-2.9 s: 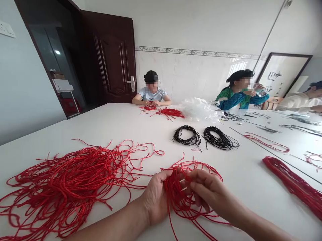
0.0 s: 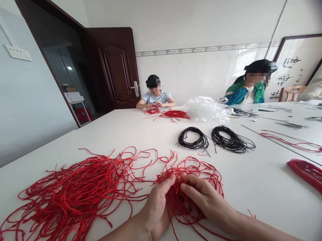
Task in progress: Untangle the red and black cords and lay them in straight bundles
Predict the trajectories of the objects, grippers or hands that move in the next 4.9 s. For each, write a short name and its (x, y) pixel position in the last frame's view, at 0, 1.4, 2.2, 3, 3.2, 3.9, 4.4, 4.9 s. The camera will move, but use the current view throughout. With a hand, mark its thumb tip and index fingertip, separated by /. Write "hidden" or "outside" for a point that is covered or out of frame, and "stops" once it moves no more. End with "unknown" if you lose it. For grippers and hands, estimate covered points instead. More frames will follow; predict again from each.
left hand: (178, 177)/(189, 184) (181, 182)/(186, 179) (172, 172)/(183, 173) (176, 174)/(184, 171) (174, 174)/(180, 170) (171, 170)/(179, 166) (174, 172)/(183, 167) (175, 172)/(185, 168)
right hand: (180, 184)/(181, 194) (182, 197)/(176, 182) (187, 180)/(183, 174) (185, 191)/(187, 195) (190, 185)/(189, 188) (185, 191)/(187, 194) (183, 186)/(183, 189) (186, 186)/(187, 190)

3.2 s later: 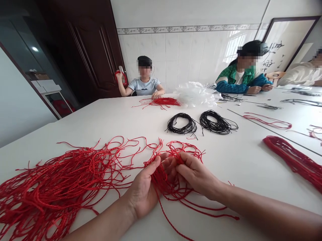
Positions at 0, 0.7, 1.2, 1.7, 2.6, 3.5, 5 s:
bundle of red cords: (171, 173) (172, 174) (172, 173) (173, 173) (177, 172) (177, 186) (176, 193)
left hand: (160, 159)/(166, 155) (157, 156)/(166, 151) (160, 157)/(170, 152) (161, 158)/(171, 152) (153, 154)/(173, 156) (170, 171)/(177, 180) (168, 174)/(179, 177)
right hand: (176, 168)/(175, 171) (170, 174)/(173, 177) (169, 170)/(169, 172) (171, 169)/(172, 173) (168, 169)/(171, 177) (140, 145)/(140, 147) (167, 179)/(171, 183)

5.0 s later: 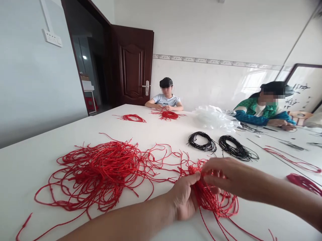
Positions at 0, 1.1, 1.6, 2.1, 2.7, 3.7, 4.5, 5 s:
bundle of red cords: (209, 189) (208, 190) (207, 185) (207, 181) stops
single red cord: hidden (221, 100) (215, 178) hidden hidden hidden hidden hidden
left hand: (202, 173)/(212, 178) (199, 172)/(206, 179) (196, 165)/(202, 164) (197, 165)/(202, 164) (199, 165)/(204, 164) (207, 171)/(206, 168) (199, 165)/(203, 164) (199, 166)/(202, 164)
right hand: (206, 174)/(206, 179) (241, 80)/(245, 74) (209, 161)/(206, 156) (206, 170)/(204, 163) (204, 176)/(201, 162) (210, 166)/(205, 161) (207, 173)/(203, 164) (209, 167)/(206, 161)

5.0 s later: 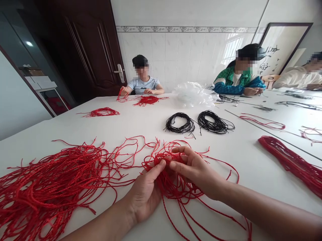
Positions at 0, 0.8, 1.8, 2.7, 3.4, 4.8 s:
bundle of red cords: (175, 176) (177, 174) (177, 169) (185, 168) (178, 174) hidden
left hand: (165, 162)/(170, 157) (163, 161)/(171, 155) (162, 161)/(173, 155) (158, 158)/(174, 157) (161, 161)/(181, 165) unknown
right hand: (174, 162)/(173, 154) (179, 168)/(173, 155) (175, 169)/(170, 153) (179, 163)/(173, 148) (163, 191)/(160, 156) unknown

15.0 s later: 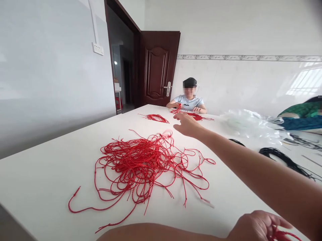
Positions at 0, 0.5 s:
right hand: (173, 125)/(171, 120) (163, 162)/(161, 164)

